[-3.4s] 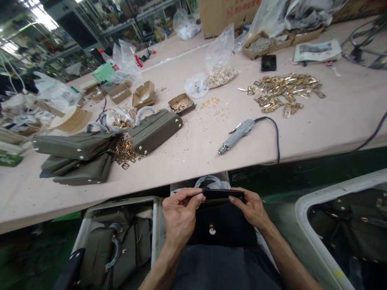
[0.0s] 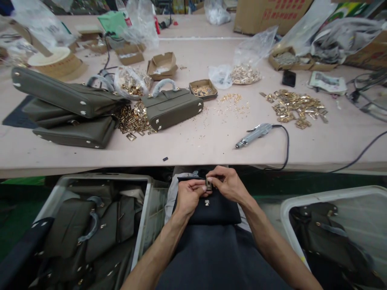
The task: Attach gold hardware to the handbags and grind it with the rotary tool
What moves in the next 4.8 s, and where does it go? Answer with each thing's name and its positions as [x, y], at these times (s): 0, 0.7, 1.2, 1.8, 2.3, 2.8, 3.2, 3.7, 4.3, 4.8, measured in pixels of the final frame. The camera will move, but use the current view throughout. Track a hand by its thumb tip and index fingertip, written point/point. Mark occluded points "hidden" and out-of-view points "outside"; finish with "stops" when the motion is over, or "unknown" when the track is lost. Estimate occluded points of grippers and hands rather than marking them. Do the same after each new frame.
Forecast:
black handbag: [209, 206] [208, 207] [208, 207] [211, 209] [211, 209] [210, 208] [209, 208] [208, 208] [208, 209] [195, 210]
gold clasp plate: [209, 184] [208, 187] [208, 182] [211, 177] [213, 178] [212, 178] [211, 179] [210, 178] hidden hidden
left hand: [211, 187]/[209, 183] [208, 184]/[208, 184] [209, 180]/[203, 180] [212, 180]/[212, 173] [214, 179]/[215, 175] [213, 177]/[215, 176] [214, 181]/[214, 176] [213, 181]/[212, 178] [212, 180]/[213, 181] [210, 178]/[211, 180]
right hand: [210, 179]/[207, 179] [208, 180]/[206, 181] [213, 189]/[207, 182] [213, 176]/[212, 181] [217, 179]/[216, 183] [213, 172]/[214, 182] [212, 173]/[213, 180] [211, 173]/[212, 179] [208, 174]/[212, 180] [205, 172]/[210, 181]

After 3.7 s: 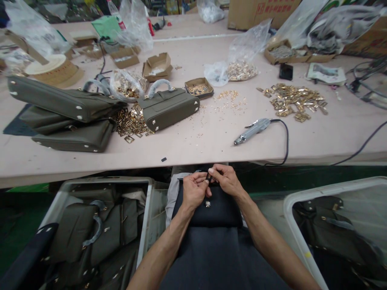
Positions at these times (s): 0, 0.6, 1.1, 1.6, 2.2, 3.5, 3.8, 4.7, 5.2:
black handbag: [208, 207] [208, 208] [195, 209] [190, 207] [183, 206] hidden [187, 209] [192, 211] [192, 212]
left hand: [212, 180]/[211, 176] [211, 178]/[212, 179] [208, 177]/[210, 179] [205, 175]/[206, 177] [204, 179]/[203, 178] unknown
right hand: [210, 171]/[211, 178] [207, 172]/[210, 178] [204, 170]/[209, 179] [203, 166]/[208, 175] [143, 150]/[137, 138] [133, 145]/[136, 137] [145, 156]/[145, 147] [166, 145]/[168, 143] [170, 145]/[168, 143]

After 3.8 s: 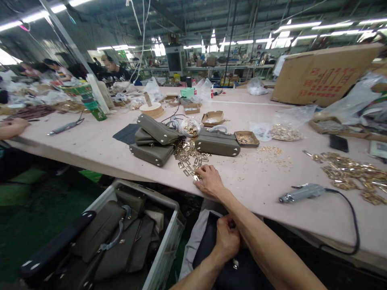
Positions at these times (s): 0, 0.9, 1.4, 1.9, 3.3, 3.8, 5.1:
black handbag: [223, 253] [229, 258] [228, 260] [229, 257] [240, 263] stops
gold rectangular backing frame: hidden hidden hidden [214, 178] [246, 219] stops
right hand: [195, 181]/[196, 173] [212, 177]/[213, 176] [216, 178]/[214, 177] [217, 181]/[216, 178] [250, 220]/[247, 217] [249, 218]/[247, 217] [250, 225]/[243, 214]

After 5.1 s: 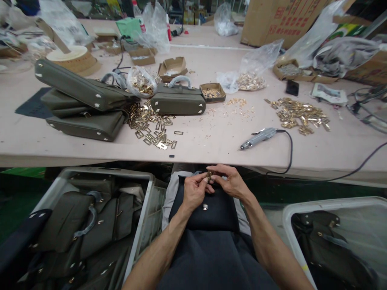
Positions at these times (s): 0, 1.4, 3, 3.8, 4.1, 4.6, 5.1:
black handbag: [205, 207] [205, 207] [206, 205] [206, 201] [204, 198] [203, 195] [203, 195]
grey rotary tool: [259, 138] [259, 138] [263, 134] [253, 123] [244, 118] stops
gold clasp plate: [209, 176] [208, 176] [208, 174] [207, 172] [206, 170] stops
gold rectangular backing frame: [210, 174] [209, 174] [208, 172] [207, 171] [206, 169] stops
left hand: [210, 178]/[212, 174] [210, 177]/[210, 172] [211, 174]/[209, 174] [209, 172]/[208, 173] [209, 171]/[207, 172] stops
right hand: [213, 176]/[207, 169] [210, 172]/[206, 169] [254, 134]/[259, 137] [253, 110]/[254, 116] [243, 107]/[244, 113] [241, 107]/[242, 113] [239, 108]/[241, 113]

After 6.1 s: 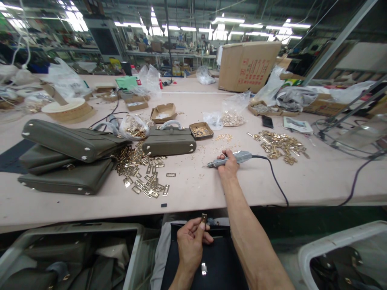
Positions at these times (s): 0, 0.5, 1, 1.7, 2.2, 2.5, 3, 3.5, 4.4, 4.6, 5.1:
black handbag: [204, 263] [205, 263] [205, 263] [208, 270] [208, 275] [207, 277] [206, 279] [205, 274] [207, 279] [206, 279] [205, 275]
grey rotary tool: [230, 160] [230, 159] [230, 159] [252, 179] [244, 211] [239, 212] [225, 211] [221, 206] [233, 160] [225, 160] [223, 160]
gold clasp plate: [204, 219] [205, 219] [205, 220] [206, 222] [206, 225] [206, 226] [205, 228] [205, 225] stops
gold rectangular backing frame: [204, 218] [205, 219] [205, 219] [206, 221] [206, 224] [205, 225] [205, 227] [205, 224] stops
left hand: [206, 221]/[205, 221] [206, 221]/[206, 221] [206, 222]/[205, 221] [209, 224]/[208, 223] [210, 226]/[208, 224] [209, 227]/[208, 225] [209, 231]/[207, 228] [209, 231]/[208, 229] [207, 227]/[205, 224] stops
right hand: [228, 148]/[229, 152] [228, 148]/[229, 152] [228, 147]/[229, 152] [243, 167]/[245, 168] [228, 201]/[230, 198] [222, 205]/[224, 200] [204, 212]/[207, 210] [199, 215]/[203, 210] [230, 149]/[232, 153] [225, 148]/[226, 153] [222, 149]/[224, 154]

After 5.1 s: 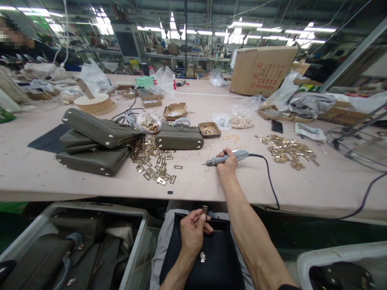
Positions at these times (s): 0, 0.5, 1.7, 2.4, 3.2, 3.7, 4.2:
grey rotary tool: [228, 157] [228, 157] [229, 158] [230, 158] [238, 204] [233, 209] [215, 204]
right hand: [228, 146]/[229, 152] [229, 146]/[228, 151] [230, 147]/[230, 152] [231, 146]/[231, 152] [229, 195]/[231, 198] [215, 203]/[218, 204] [195, 216]/[200, 213]

